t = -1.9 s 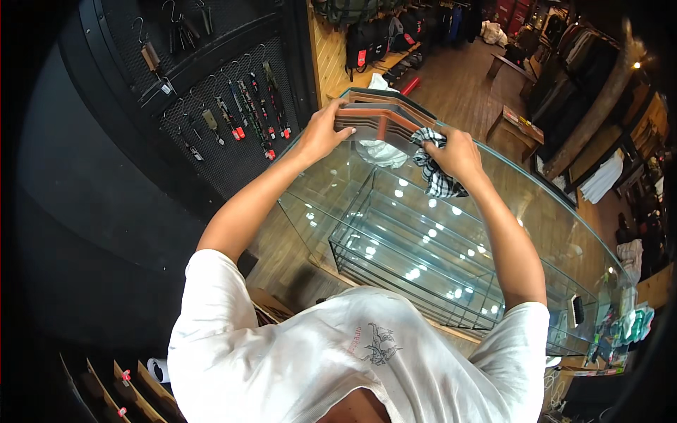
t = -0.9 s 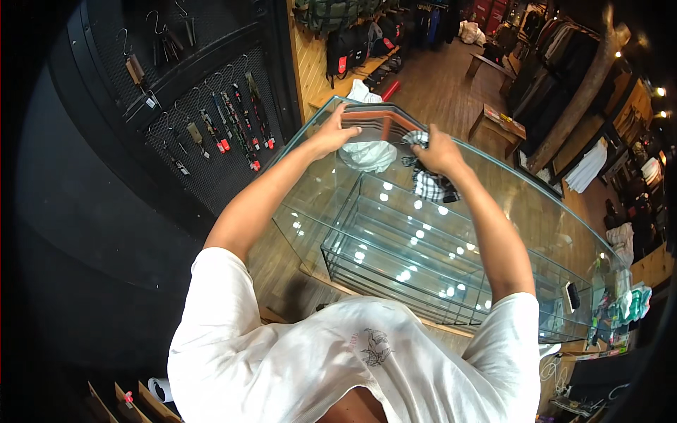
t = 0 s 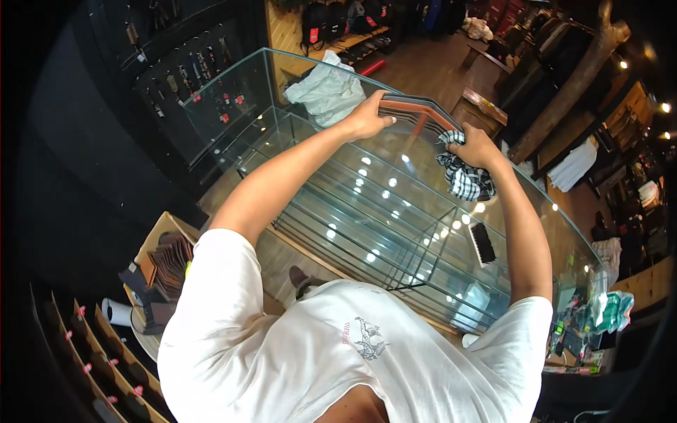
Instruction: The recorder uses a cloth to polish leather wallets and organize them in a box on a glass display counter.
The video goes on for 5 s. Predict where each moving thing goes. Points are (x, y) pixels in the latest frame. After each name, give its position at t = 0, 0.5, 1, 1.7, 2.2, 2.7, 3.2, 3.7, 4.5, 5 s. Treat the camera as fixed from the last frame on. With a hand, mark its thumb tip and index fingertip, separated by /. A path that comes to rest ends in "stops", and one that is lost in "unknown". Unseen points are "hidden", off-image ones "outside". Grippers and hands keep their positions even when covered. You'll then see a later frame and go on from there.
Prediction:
black and white plaid cloth: (465, 174) (404, 132) (258, 258) (234, 336) (226, 305) (232, 316) (161, 304) (210, 309) (343, 328) (380, 294)
stack of open leather wallets: (421, 114) (423, 121) (425, 128) stops
brown wallet with orange stripe: hidden hidden hidden hidden hidden hidden (197, 337) (215, 316) (331, 344) (356, 337)
left hand: (395, 120)/(389, 94) (333, 105)/(334, 89) (231, 268)/(217, 244) (210, 332)/(201, 316) (204, 331)/(198, 319) (218, 348)/(217, 346) (176, 316)/(187, 305) (193, 301)/(214, 294) (315, 327)/(344, 323) (350, 319)/(377, 316)
right hand: (449, 147)/(461, 128) (403, 96)/(400, 91) (288, 219)/(288, 229) (217, 320)/(216, 316) (219, 290)/(223, 292) (223, 302)/(226, 305) (180, 317)/(159, 295) (231, 329)/(224, 308) (358, 328)/(352, 307) (383, 304)/(387, 280)

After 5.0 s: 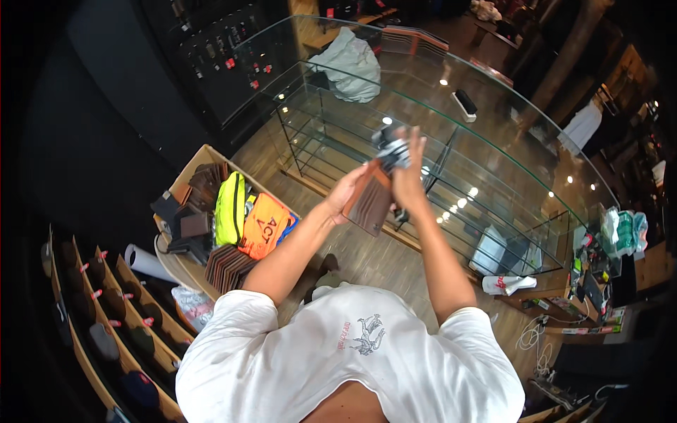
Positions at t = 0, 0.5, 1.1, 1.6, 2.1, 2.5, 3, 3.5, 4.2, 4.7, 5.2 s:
black and white plaid cloth: (391, 150) (402, 110) (423, 124) (445, 115) (407, 106) (394, 112) (411, 127) (424, 167) (394, 124) (374, 127) (375, 146)
brown wallet with orange stripe: (373, 192) (366, 150) (391, 104) (384, 89) (389, 99) (387, 104) (352, 98) (355, 110) stops
left hand: (365, 163)/(392, 171) (358, 129)/(385, 141) (347, 94)/(378, 97) (375, 85)/(384, 83) (374, 94)/(388, 90) (377, 97)/(391, 94) (341, 95)/(352, 91) (344, 105)/(355, 102) (353, 106)/(367, 99) (352, 108)/(366, 104) (359, 111)/(364, 103)
right hand: (397, 163)/(395, 133) (407, 126)/(407, 104) (435, 104)/(437, 106) (457, 102)/(462, 97) (414, 113)/(416, 95) (412, 106)/(416, 95) (439, 116)/(436, 113) (459, 135)/(457, 135) (391, 122)/(400, 101) (377, 119)/(383, 96) (390, 113)/(391, 126)

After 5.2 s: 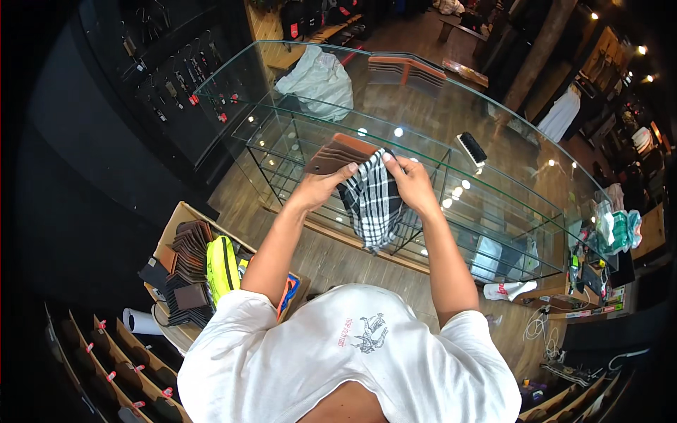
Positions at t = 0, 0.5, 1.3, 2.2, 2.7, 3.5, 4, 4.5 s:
black and white plaid cloth: (373, 199) (394, 204) (384, 223) (393, 230) (443, 266) (460, 299) (465, 292) (515, 258)
brown wallet with orange stripe: (347, 159) (355, 155) (367, 177) (387, 194) (436, 238) (458, 257) (443, 265) (462, 269)
left hand: (352, 165)/(354, 151) (353, 157)/(359, 148) (356, 172)/(354, 165) (380, 202)/(390, 193) (420, 238)/(443, 228) (431, 248)/(459, 243) (454, 267)/(473, 261) (471, 259)/(484, 252)
right hand: (386, 159)/(388, 172) (399, 163)/(402, 169) (410, 184)/(395, 177) (386, 228)/(390, 203) (448, 237)/(459, 209) (488, 254)/(477, 248) (478, 270)/(483, 246) (543, 235)/(531, 234)

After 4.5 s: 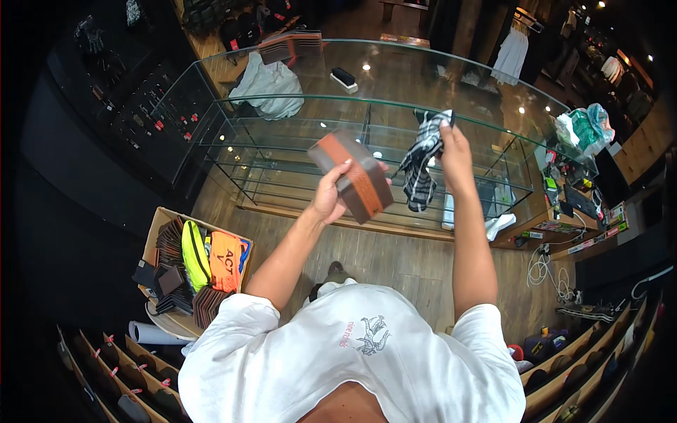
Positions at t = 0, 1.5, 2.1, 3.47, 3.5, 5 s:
black and white plaid cloth: (423, 159) (434, 81) (451, 46) (458, 10) (457, 7) (427, 97)
brown wallet with orange stripe: (351, 174) (408, 22) (363, 21) outside outside (360, 40)
left hand: (350, 159)/(376, 156) (406, 0)/(420, 10) outside/(374, 8) outside outside (363, 25)/(365, 32)
right hand: (444, 124)/(433, 130) (436, 52)/(438, 62) (508, 46)/(504, 41) outside outside (490, 80)/(504, 82)

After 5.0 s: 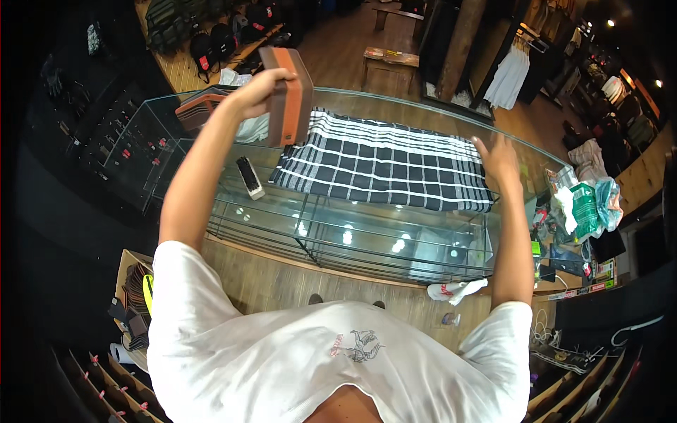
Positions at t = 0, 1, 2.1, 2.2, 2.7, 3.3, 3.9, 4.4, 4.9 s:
black and white plaid cloth: (386, 161) (333, 147) (326, 139) (334, 138) (357, 163) (299, 243) (298, 278) (247, 310) (215, 288)
brown wallet with orange stripe: (289, 96) (255, 122) (241, 135) (240, 139) (222, 155) (243, 241) (252, 294) (235, 315) (227, 326)
left hand: (292, 73)/(298, 81) (240, 89)/(270, 93) (221, 104)/(258, 103) (220, 106)/(257, 105) (206, 139)/(238, 125) (253, 244)/(288, 223) (255, 291)/(295, 272) (200, 304)/(242, 278) (185, 300)/(223, 283)
right hand: (475, 143)/(495, 142) (337, 166)/(362, 156) (299, 156)/(320, 130) (309, 154)/(329, 133) (356, 143)/(360, 138) (280, 277)/(272, 240) (291, 316)/(288, 281) (256, 329)/(248, 303) (193, 305)/(195, 278)

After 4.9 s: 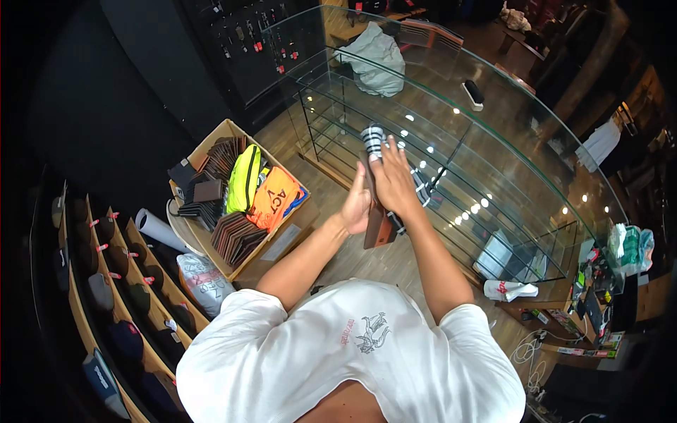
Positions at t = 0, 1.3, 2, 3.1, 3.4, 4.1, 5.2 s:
black and white plaid cloth: (389, 164) (396, 125) (381, 144) (418, 115) (445, 100) (450, 98) (311, 123)
brown wallet with orange stripe: (378, 206) (403, 155) (375, 119) (363, 60) (406, 45) (427, 33) (374, 44)
left hand: (353, 160)/(393, 165) (370, 123)/(393, 125) (351, 113)/(366, 113) (364, 62)/(379, 67) (399, 40)/(406, 37) (401, 45)/(395, 33) (228, 151)/(226, 148)
right hand: (370, 165)/(375, 146) (387, 139)/(384, 120) (387, 157)/(378, 146) (410, 77)/(427, 68) (441, 63)/(451, 64) (450, 65)/(463, 69) (285, 96)/(292, 91)

